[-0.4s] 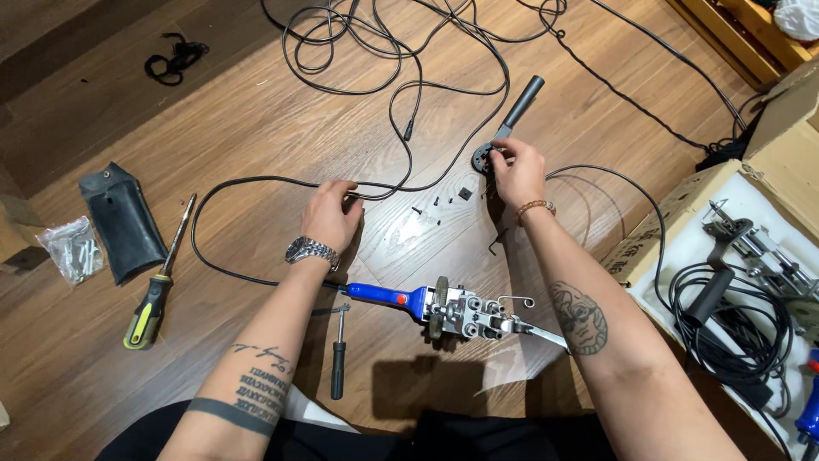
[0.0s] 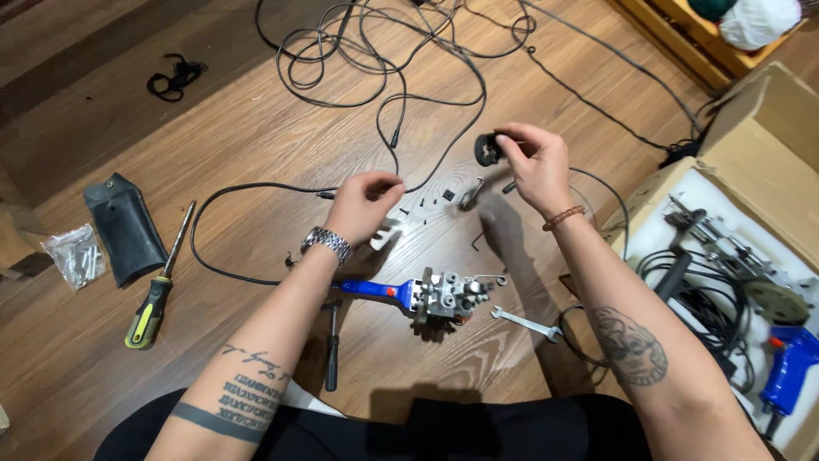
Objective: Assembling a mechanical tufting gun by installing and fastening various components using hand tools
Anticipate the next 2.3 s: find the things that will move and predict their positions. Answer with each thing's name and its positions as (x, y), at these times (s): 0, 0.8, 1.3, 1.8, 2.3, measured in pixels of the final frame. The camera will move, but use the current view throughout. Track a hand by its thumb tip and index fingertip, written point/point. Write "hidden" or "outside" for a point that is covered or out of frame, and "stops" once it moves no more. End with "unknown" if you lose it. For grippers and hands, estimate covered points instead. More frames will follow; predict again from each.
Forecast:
black handle with ring clamp: (495, 149) (528, 202) (450, 217) (436, 275) (409, 296)
left hand: (404, 188)/(404, 181) (554, 193)/(546, 122) (492, 175)/(525, 139) (458, 296)/(480, 234) (487, 348)/(486, 272)
right hand: (500, 137)/(499, 124) (606, 82)/(596, 65) (577, 153)/(579, 92) (517, 267)/(487, 237) (539, 292)/(509, 236)

